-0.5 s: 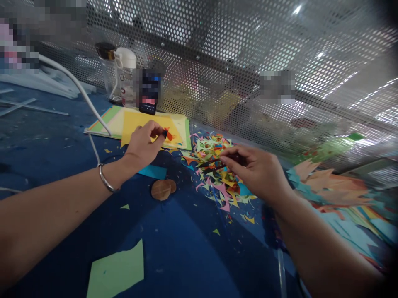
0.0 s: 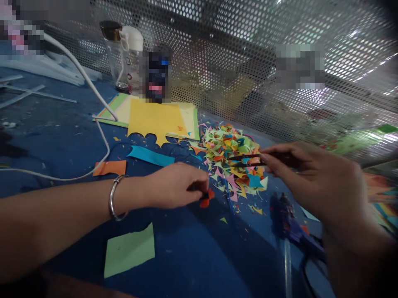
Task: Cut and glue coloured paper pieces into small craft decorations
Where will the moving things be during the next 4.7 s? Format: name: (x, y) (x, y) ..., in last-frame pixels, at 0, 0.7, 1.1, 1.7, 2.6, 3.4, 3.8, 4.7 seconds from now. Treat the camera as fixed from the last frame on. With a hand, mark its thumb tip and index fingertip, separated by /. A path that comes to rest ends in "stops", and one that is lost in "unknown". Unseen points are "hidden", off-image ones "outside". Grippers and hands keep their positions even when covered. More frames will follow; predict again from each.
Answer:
dark red thread snips: (251, 160) (266, 186) (235, 222) (199, 235) (199, 249) stops
light green paper piece: (130, 250) (130, 250) (130, 250) (130, 250) (165, 244) (199, 228) (196, 207) (173, 154)
right hand: (265, 155)/(260, 154) (283, 183)/(276, 180) (263, 253)/(238, 235) (209, 269)/(197, 259) (209, 253)/(205, 239) (251, 229)/(243, 225) (296, 254)/(290, 249) (284, 275)/(278, 264)

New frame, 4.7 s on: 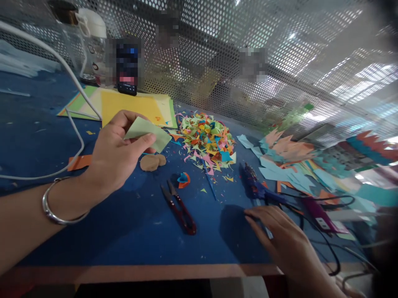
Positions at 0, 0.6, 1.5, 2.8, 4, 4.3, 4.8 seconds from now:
dark red thread snips: (180, 209) (175, 206) (202, 166) (197, 178) stops
light green paper piece: (149, 135) (157, 146) (165, 161) (171, 168) stops
left hand: (158, 135)/(146, 125) (165, 148)/(156, 141) (174, 162)/(171, 161) (179, 170)/(177, 169) (181, 166)/(177, 166) (180, 167)/(176, 169) (181, 168)/(175, 169)
right hand: (249, 221)/(245, 215) (179, 213)/(178, 213) (198, 175)/(196, 170) (195, 186)/(192, 184) stops

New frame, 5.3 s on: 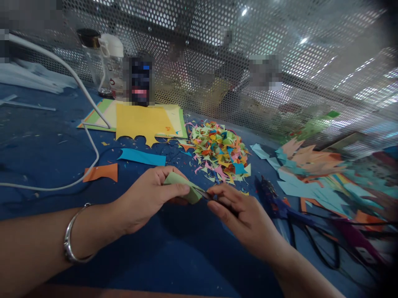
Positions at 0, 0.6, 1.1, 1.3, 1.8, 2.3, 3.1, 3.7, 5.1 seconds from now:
light green paper piece: (185, 187) (186, 189) (189, 194) (190, 194) (192, 197) (193, 198) (191, 198) (192, 200) (197, 209)
left hand: (195, 188)/(189, 189) (196, 190)/(189, 190) (200, 195)/(191, 195) (203, 196)/(192, 196) (205, 195)/(194, 194) (201, 195)/(196, 199) (201, 196)/(193, 197) (204, 201)/(195, 199) (210, 207)/(199, 204)

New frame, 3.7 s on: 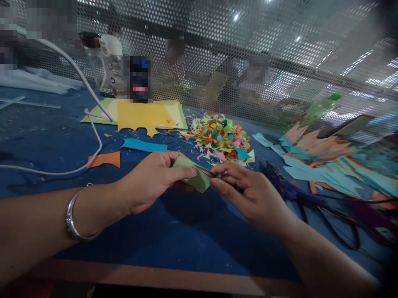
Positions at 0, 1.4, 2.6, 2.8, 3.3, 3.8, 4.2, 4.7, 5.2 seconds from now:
light green paper piece: (194, 173) (199, 180) (202, 183) (202, 185) (202, 186) (204, 188) (202, 191) (194, 198) (198, 201)
thin light green paper strip: hidden hidden hidden hidden hidden hidden hidden (199, 172) (193, 165)
left hand: (206, 171)/(197, 172) (212, 174)/(201, 176) (202, 172)/(191, 173) (204, 174)/(190, 175) (202, 177)/(195, 178) (202, 180)/(196, 180) (202, 182)/(195, 182) (200, 183)/(189, 184) (202, 186)/(195, 188)

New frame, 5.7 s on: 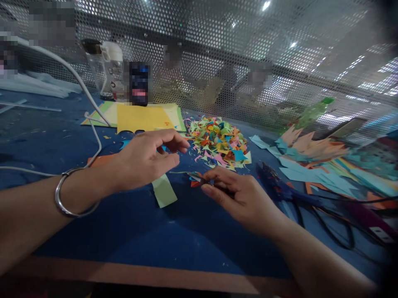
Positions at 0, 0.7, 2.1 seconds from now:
dark red thread snips: (210, 183) (205, 193) (201, 211)
thin light green paper strip: (178, 172) hidden (200, 170)
left hand: (179, 158)/(186, 151) (183, 151)/(182, 148) (199, 176)/(198, 181)
right hand: (202, 187)/(202, 187) (198, 201)/(197, 191) (204, 182)/(202, 183)

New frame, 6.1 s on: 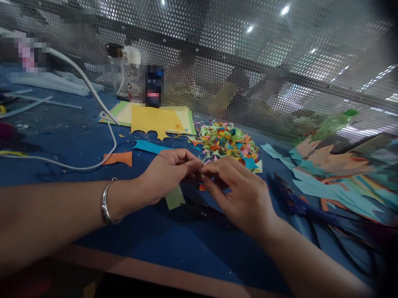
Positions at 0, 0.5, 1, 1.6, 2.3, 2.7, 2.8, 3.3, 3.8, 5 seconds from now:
thin light green paper strip: (203, 166) (202, 167) (202, 169) (202, 170) (202, 171) (203, 172) (204, 171) (203, 169) (194, 149) (202, 156)
left hand: (206, 163)/(201, 168) (204, 167)/(202, 171) (205, 169)/(201, 174) (207, 172)/(202, 177) (201, 178)/(198, 180) (200, 179)/(195, 182) (199, 179)/(194, 182) (204, 173)/(203, 163) (198, 157)/(193, 150) (204, 163)/(200, 160)
right hand: (208, 175)/(202, 177) (203, 171)/(205, 173) (202, 169)/(208, 170) (202, 170)/(213, 162) (202, 170)/(208, 163) (204, 167)/(207, 167) (204, 167)/(207, 167) (203, 167)/(205, 168) (221, 165)/(222, 167) (241, 179)/(244, 182)

